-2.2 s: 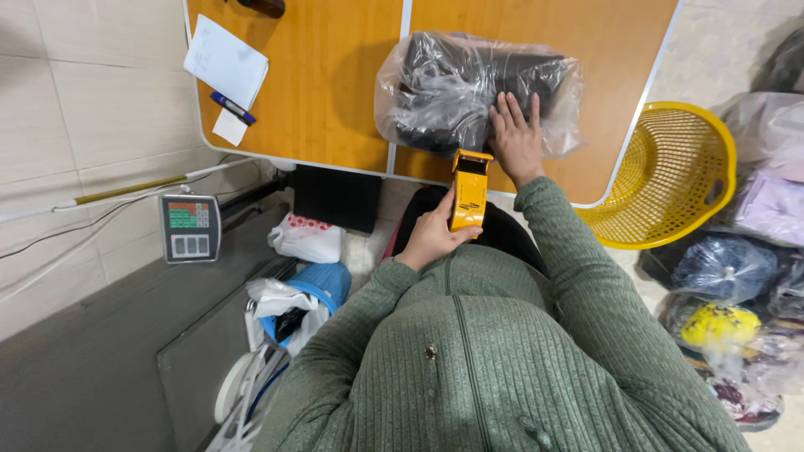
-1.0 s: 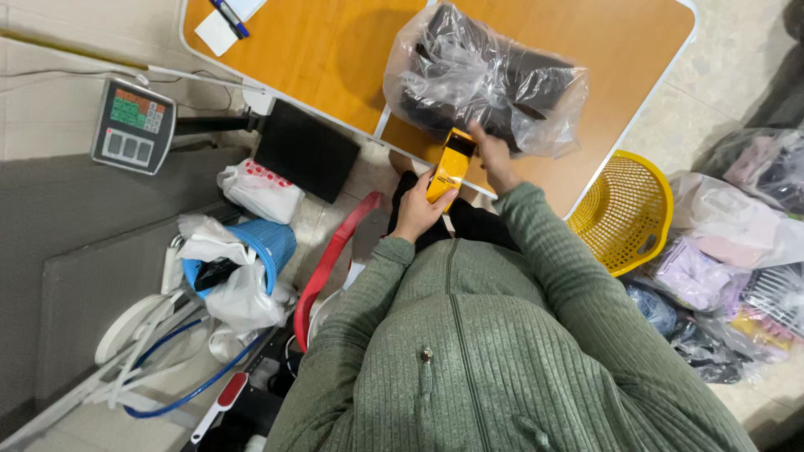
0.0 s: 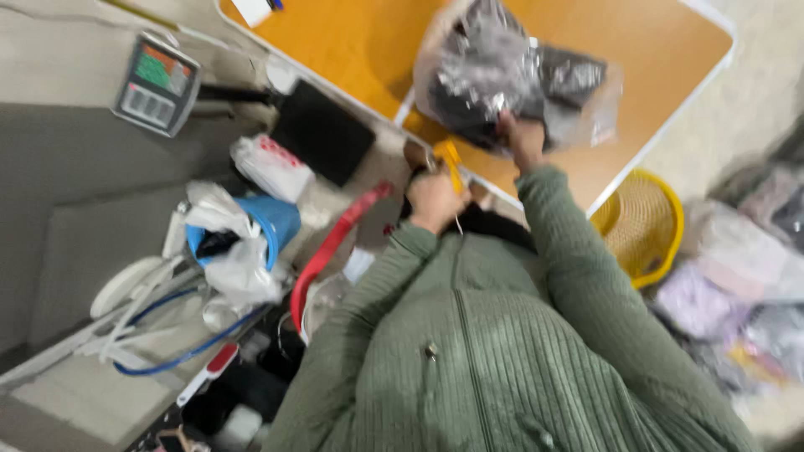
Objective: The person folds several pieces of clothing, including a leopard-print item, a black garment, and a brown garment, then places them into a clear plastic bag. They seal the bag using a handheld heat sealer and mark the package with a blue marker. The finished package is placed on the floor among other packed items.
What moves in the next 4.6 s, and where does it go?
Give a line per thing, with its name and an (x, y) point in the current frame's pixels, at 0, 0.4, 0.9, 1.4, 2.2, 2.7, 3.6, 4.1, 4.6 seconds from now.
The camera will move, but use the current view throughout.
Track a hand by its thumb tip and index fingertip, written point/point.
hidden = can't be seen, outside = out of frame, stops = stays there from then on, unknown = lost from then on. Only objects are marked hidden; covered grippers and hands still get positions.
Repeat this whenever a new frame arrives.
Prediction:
clear plastic bag of dark clothes: (513, 82) (511, 78) (508, 75) (504, 73) (495, 76) (495, 76) (495, 76) (500, 62) (503, 59)
yellow tape dispenser: (447, 166) (434, 165) (442, 169) (470, 154) (508, 150) (506, 150) (489, 145) (488, 131) (481, 155)
left hand: (465, 189)/(449, 172) (448, 180)/(436, 162) (451, 189)/(443, 169) (469, 169)/(461, 142) (492, 177)/(492, 139) (497, 182)/(489, 140) (486, 162)/(477, 137) (482, 152)/(472, 132) (476, 175)/(467, 149)
right hand: (503, 115)/(500, 126) (483, 143)/(500, 136) (477, 113)/(509, 74) (531, 134)/(537, 114) (532, 110)/(521, 122) (548, 86)/(549, 87) (569, 25)/(589, 28) (519, 75)/(540, 27) (522, 68)/(545, 17)

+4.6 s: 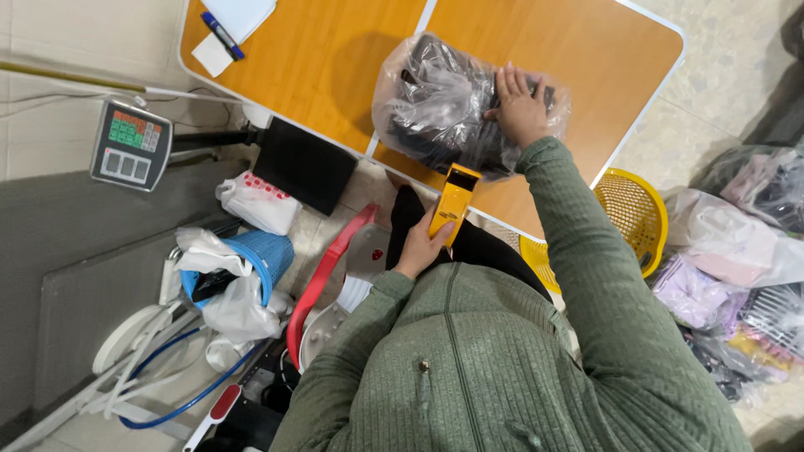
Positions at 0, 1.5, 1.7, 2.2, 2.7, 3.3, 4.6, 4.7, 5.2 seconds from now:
clear plastic bag of dark clothes: (465, 108) (467, 136) stops
yellow tape dispenser: (452, 205) (435, 210) (438, 211) (440, 170) (456, 137) (276, 49) (249, 29) stops
blue marker: (222, 36) (222, 36) (222, 36) (222, 36) (222, 36) (222, 36) (162, 7) (144, 4) (258, 27)
left hand: (450, 225)/(438, 199) (447, 234)/(433, 221) (442, 240)/(431, 218) (436, 215)/(421, 182) (458, 197)/(439, 155) (279, 68)/(245, 26) (153, 12)/(161, 16) (141, 4)/(134, 4) (231, 34)/(230, 32)
right hand: (484, 115)/(500, 67) (464, 179)/(462, 201) (454, 202)/(465, 205) (458, 206)/(459, 174) (480, 180)/(501, 141) (310, 61)/outside (229, 94)/(211, 46) (231, 93)/(213, 45) (243, 49)/(250, 12)

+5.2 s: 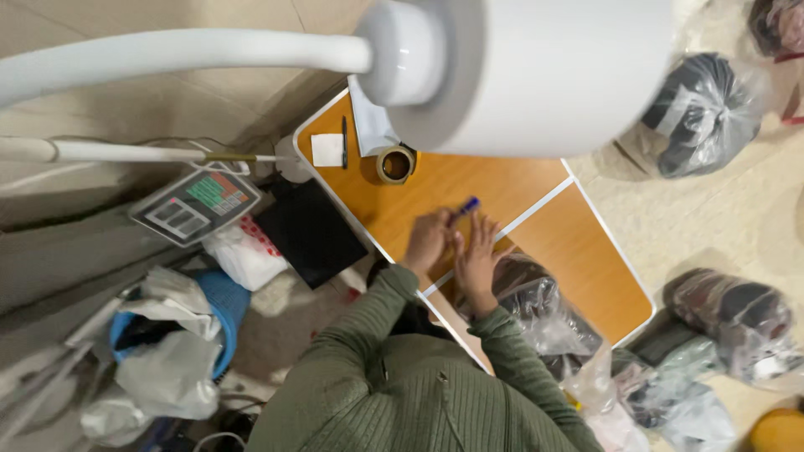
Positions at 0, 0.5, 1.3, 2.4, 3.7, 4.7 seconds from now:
blue marker: (460, 213) (554, 276) (705, 376) (584, 342) (593, 344) (595, 349)
left hand: (457, 226)/(451, 220) (543, 302)/(548, 284) (594, 381)/(583, 364) (538, 356)/(538, 347) stops
right hand: (458, 237)/(476, 216) (551, 284)/(535, 284) (726, 395)/(706, 375) (598, 330)/(600, 340) (607, 332)/(608, 342) (606, 336)/(609, 344)

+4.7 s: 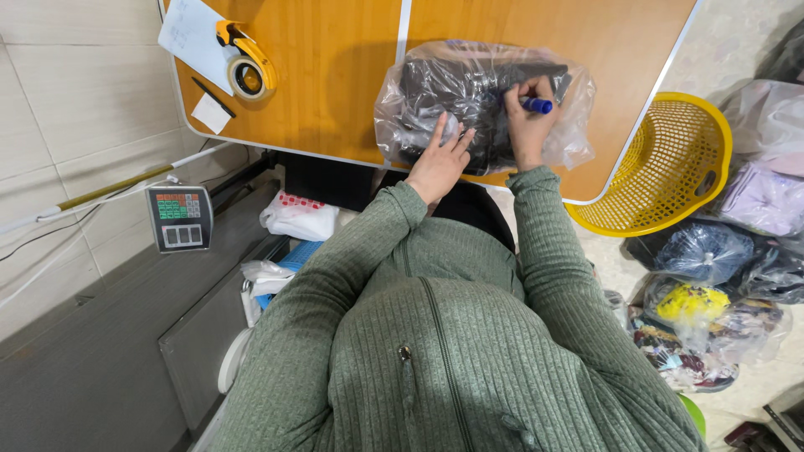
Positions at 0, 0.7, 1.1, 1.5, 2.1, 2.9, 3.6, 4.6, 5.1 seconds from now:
clear plastic bag of dark clothes: (481, 105) (481, 105) (481, 105) (481, 105) (481, 105) (481, 105) (481, 105) (490, 115) (509, 134)
blue marker: (534, 104) (552, 104) (536, 91) (546, 91) (521, 96) (524, 101) (524, 101) (616, 131) (595, 152)
left hand: (456, 166)/(458, 155) (455, 167)/(457, 157) (456, 168)/(458, 158) (456, 167)/(459, 155) (456, 168)/(459, 155) (458, 167)/(461, 154) (456, 169)/(458, 159) (484, 155)/(487, 141) (526, 162)/(524, 138)
right hand: (513, 84)/(523, 92) (537, 78)/(541, 89) (518, 71)/(527, 81) (534, 70)/(542, 79) (506, 73)/(514, 86) (506, 82)/(514, 90) (504, 85)/(512, 94) (614, 109)/(624, 115) (627, 123)/(614, 139)

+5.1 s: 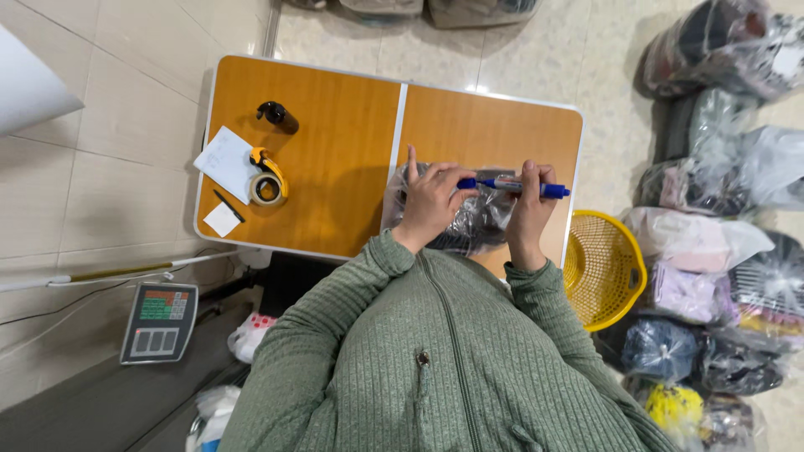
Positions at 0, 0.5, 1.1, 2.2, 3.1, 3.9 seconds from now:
clear plastic bag of dark clothes: (462, 211) (462, 211) (462, 211) (462, 211) (450, 203) (441, 188)
blue marker: (519, 187) (521, 190) (486, 193) (315, 213) (259, 183) (259, 183)
left hand: (476, 195)/(472, 180) (485, 196)/(484, 182) (476, 211)/(472, 209) (335, 209)/(346, 214) (332, 190)/(315, 182) (432, 200)/(420, 164)
right hand: (531, 165)/(528, 179) (529, 162)/(528, 177) (483, 162)/(492, 173) (383, 231)/(387, 201) (362, 220)/(373, 193) (493, 202)/(538, 178)

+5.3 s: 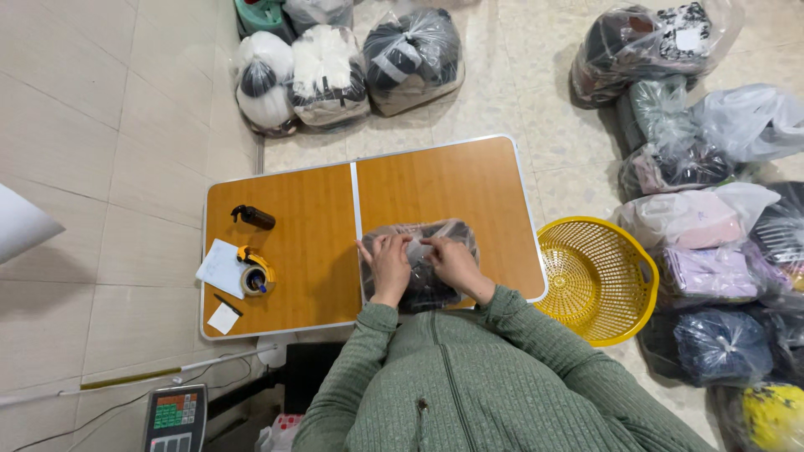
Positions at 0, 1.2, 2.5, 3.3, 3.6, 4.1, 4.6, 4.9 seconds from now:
clear plastic bag of dark clothes: (420, 261) (409, 244) (457, 263) (537, 335) (554, 344) (621, 356) (732, 383) (783, 411)
left hand: (406, 246)/(410, 240) (395, 226)/(399, 223) (421, 230)/(419, 229) (515, 294)/(511, 288) (534, 306)/(531, 301) (593, 317)/(589, 313) (691, 341)/(683, 335) (743, 354)/(734, 347)
right hand: (428, 256)/(422, 241) (444, 245)/(442, 240) (448, 250)/(449, 238) (537, 339)/(540, 330) (560, 355)/(563, 346) (628, 366)/(632, 361) (716, 397)/(719, 391) (739, 423)/(742, 419)

